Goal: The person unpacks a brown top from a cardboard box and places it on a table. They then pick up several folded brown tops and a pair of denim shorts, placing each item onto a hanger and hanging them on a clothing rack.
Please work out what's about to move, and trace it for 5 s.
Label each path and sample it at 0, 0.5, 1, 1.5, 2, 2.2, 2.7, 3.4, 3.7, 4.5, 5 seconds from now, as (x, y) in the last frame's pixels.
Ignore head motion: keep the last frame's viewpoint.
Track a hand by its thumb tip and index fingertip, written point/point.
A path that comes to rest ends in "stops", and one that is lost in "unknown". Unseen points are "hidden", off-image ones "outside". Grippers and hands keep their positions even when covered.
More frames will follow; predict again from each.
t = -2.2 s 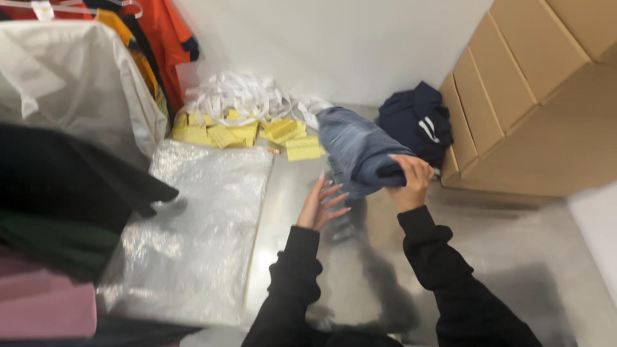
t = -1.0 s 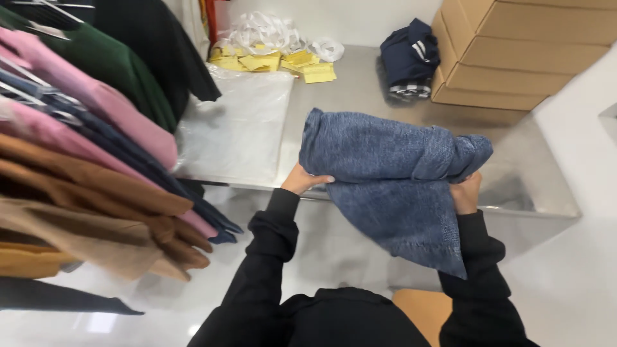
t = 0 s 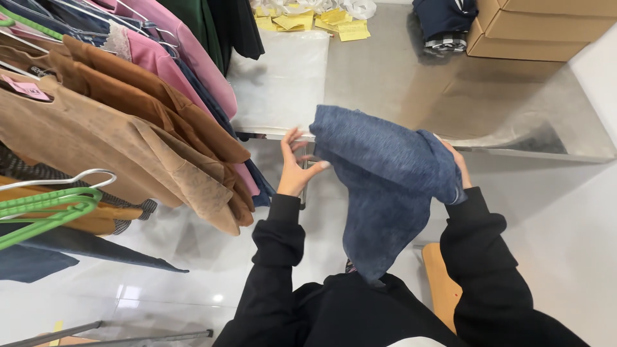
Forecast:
blue denim jeans: (384, 173) (382, 171) (364, 184) (381, 189) (358, 189) (356, 193) (362, 199) (366, 176) (340, 163) (348, 186) (348, 196)
left hand: (330, 163)/(300, 130) (345, 160)/(329, 145) (339, 185)/(302, 155) (348, 203)/(327, 138) (339, 174)/(310, 157) (329, 174)/(303, 175) (334, 198)/(311, 151) (362, 171)/(353, 175) (347, 168)/(338, 169) (303, 170)/(298, 166) (280, 175)/(273, 170)
right hand: (431, 134)/(427, 129) (447, 137)/(420, 136) (414, 151)/(406, 158) (406, 156)/(402, 164) (435, 153)/(389, 168) (406, 166)/(400, 152) (389, 158)/(382, 164) (367, 197)/(382, 159) (359, 190)/(364, 160) (388, 145)/(398, 137) (404, 155)/(409, 148)

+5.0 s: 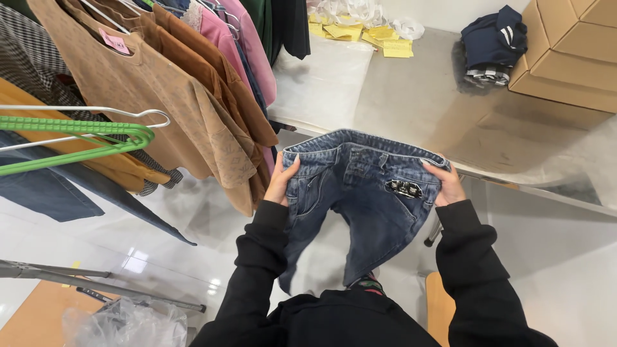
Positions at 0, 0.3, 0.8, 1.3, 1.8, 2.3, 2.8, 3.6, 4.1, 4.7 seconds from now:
blue denim jeans: (359, 191) (351, 199) (299, 209) (238, 229) (237, 226) (219, 230) (182, 219) (169, 264) (170, 258) (178, 247)
green plastic hanger: (67, 135) (67, 135) (67, 135) (67, 135) (67, 135) (67, 135) (67, 135) outside outside outside
green plastic hanger: (70, 150) (70, 150) (70, 150) (70, 150) (70, 150) (70, 150) (70, 150) outside outside outside
left hand: (300, 156)/(295, 152) (284, 181)/(280, 162) (193, 202)/(195, 203) (126, 235)/(122, 240) (122, 228)/(117, 229) (127, 202)/(122, 200) (96, 203)/(91, 199) (99, 205)/(94, 203) (81, 215)/(77, 216) (78, 222)/(80, 229)
right hand: (421, 165)/(427, 159) (419, 158)/(423, 154) (362, 160)/(378, 152) (318, 162)/(316, 153) (286, 146)/(274, 148) (209, 146)/(199, 125) (198, 128)/(182, 112) (139, 199)/(135, 202) (154, 139)/(143, 145) (195, 125)/(182, 128)

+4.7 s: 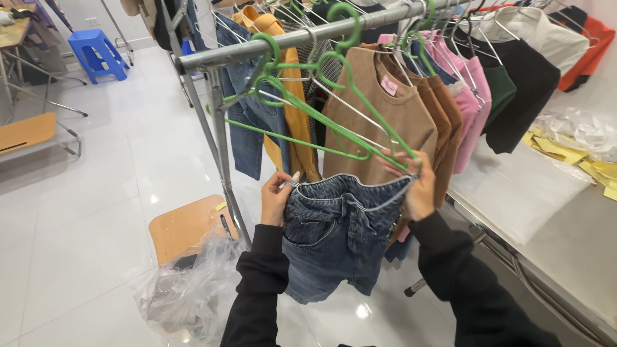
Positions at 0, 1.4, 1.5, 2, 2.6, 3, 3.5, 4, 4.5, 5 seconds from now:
blue denim jeans: (339, 231) (488, 307) (489, 308) (481, 301) (469, 302) (474, 304) (467, 302) (465, 307) (462, 301) (461, 297)
green plastic hanger: (333, 106) (514, 247) (518, 248) (507, 238) (493, 234) (504, 245) (494, 237) (489, 234) stops
green plastic hanger: (284, 118) (293, 168) (293, 168) (293, 168) (293, 168) (293, 168) (293, 168) (293, 168) (293, 168) hidden
left hand: (296, 175)/(293, 179) (434, 190)/(429, 180) (437, 191)/(432, 180) (429, 182)/(419, 179) (401, 191)/(396, 191) (414, 192)/(412, 190) (402, 187)/(400, 186) (395, 196)/(392, 196) (392, 194)/(389, 194) (391, 189)/(388, 187)
right hand: (420, 158)/(402, 155) outside outside outside/(593, 333) outside outside outside (608, 339)/(599, 332) outside/(613, 334) (599, 341)/(599, 336)

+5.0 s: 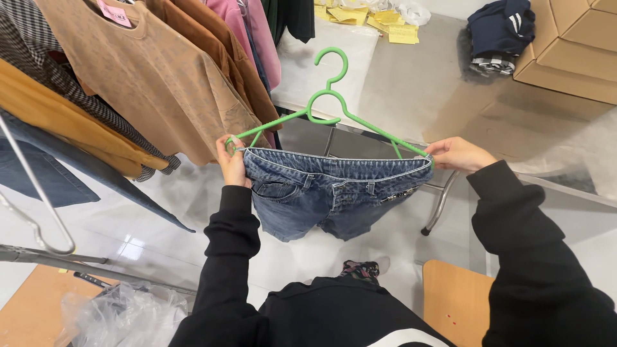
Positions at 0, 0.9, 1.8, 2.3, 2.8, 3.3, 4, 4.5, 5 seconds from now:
blue denim jeans: (337, 193) (324, 193) (333, 194) (352, 192) (359, 194) (356, 197) (348, 206) (359, 230) (356, 223)
green plastic hanger: (327, 131) (309, 131) (322, 130) (331, 129) (338, 134) (374, 146) (387, 161) (406, 210) (416, 197)
left hand: (234, 136)/(230, 136) (226, 145)/(223, 144) (242, 141)/(240, 142) (257, 159)/(257, 158) (265, 162)/(267, 161) (277, 151)/(287, 148) (296, 146)/(300, 154) (349, 165)/(349, 170) (352, 165)/(347, 158)
right hand: (422, 161)/(421, 158) (429, 151)/(422, 138) (435, 156)/(433, 144) (451, 133)/(443, 124) (455, 132)/(457, 124) (462, 167)/(462, 170) (416, 173)/(419, 181) (359, 178)/(355, 170) (360, 170)/(359, 162)

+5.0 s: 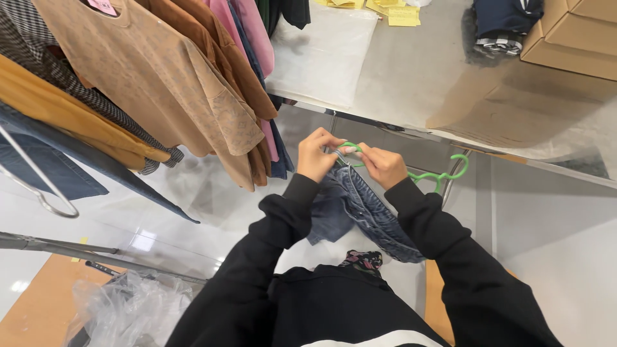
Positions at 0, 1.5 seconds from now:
green plastic hanger: (416, 180) (430, 189)
left hand: (351, 149)/(345, 141) (354, 177)/(360, 165)
right hand: (359, 154)/(358, 146) (371, 171)/(366, 168)

